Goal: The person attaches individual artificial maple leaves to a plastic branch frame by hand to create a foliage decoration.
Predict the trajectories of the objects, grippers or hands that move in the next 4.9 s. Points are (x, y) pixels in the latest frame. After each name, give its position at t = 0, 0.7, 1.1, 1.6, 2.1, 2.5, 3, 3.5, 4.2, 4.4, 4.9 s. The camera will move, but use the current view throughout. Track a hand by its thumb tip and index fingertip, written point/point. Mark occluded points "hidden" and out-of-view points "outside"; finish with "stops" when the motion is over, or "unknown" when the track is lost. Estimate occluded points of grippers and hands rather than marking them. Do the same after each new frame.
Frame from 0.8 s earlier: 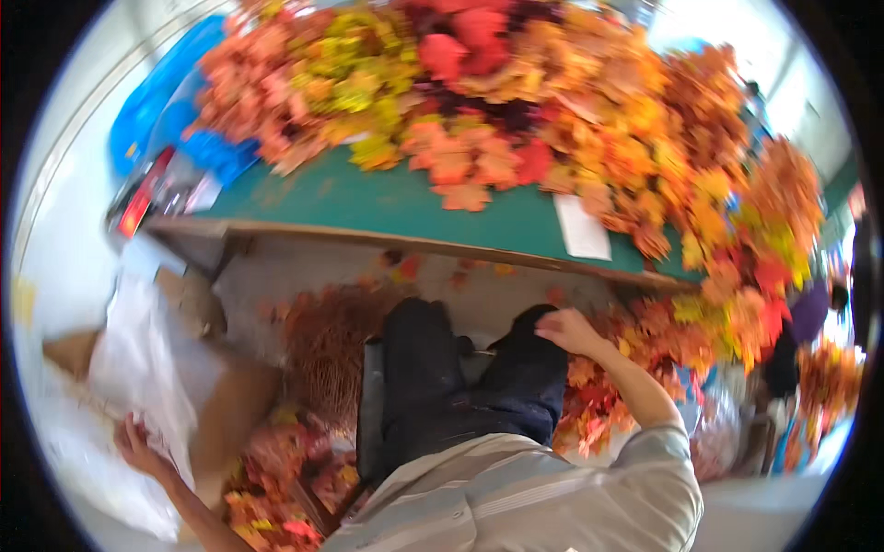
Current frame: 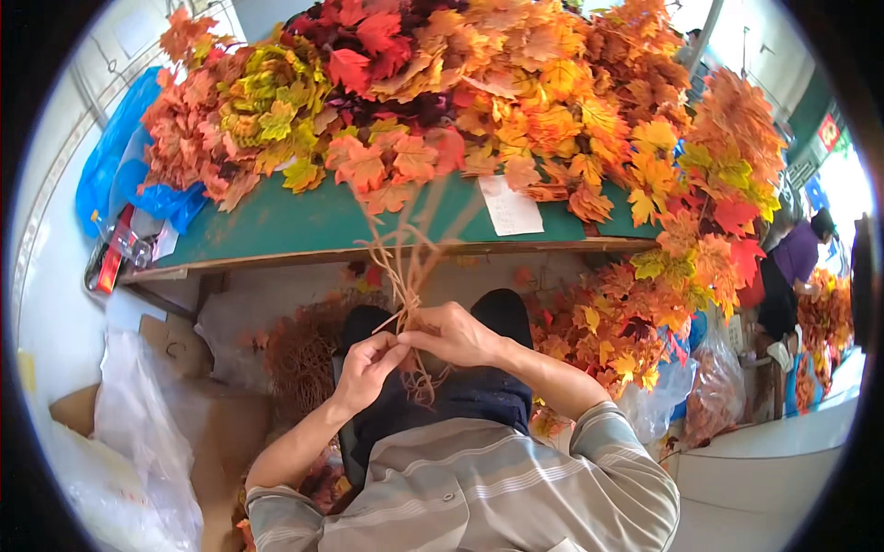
brown plastic branch frame: (409, 297) (377, 375) (375, 382) (374, 387) (412, 436) (405, 430) (452, 361) (398, 353) (396, 389) stops
left hand: (401, 346)/(402, 357) (199, 384)/(207, 391) (193, 390)/(199, 397) (203, 377)/(210, 382) (295, 356)/(294, 354) (406, 342)/(406, 321) (397, 319)/(407, 338) (287, 304)/(297, 316) (373, 328)/(391, 340) (388, 338)/(402, 350) (391, 336)/(402, 341)
right hand: (406, 339)/(409, 338) (482, 330)/(500, 354) (567, 292)/(583, 319) (552, 307)/(555, 333) (516, 330)/(502, 348) (474, 337)/(463, 354) (484, 303)/(467, 323) (550, 287)/(546, 299) (403, 306)/(393, 301) (405, 311)/(397, 310) (412, 318)/(406, 314)

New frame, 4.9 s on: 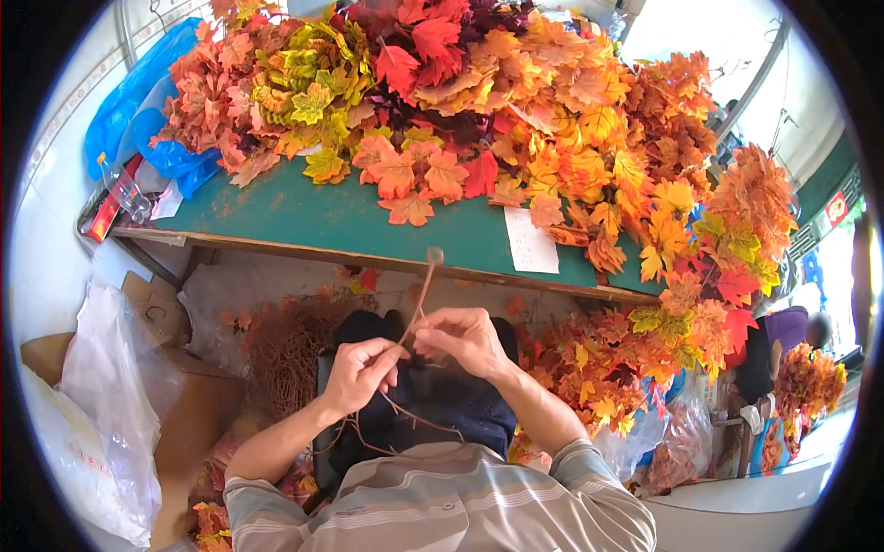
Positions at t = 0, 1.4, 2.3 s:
brown plastic branch frame: (389, 402) (420, 362) (385, 324)
left hand: (394, 350)/(404, 356) (432, 329)/(434, 327) (370, 257)/(379, 266)
right hand: (420, 336)/(414, 330) (443, 334)/(443, 342) (428, 344)/(437, 352)

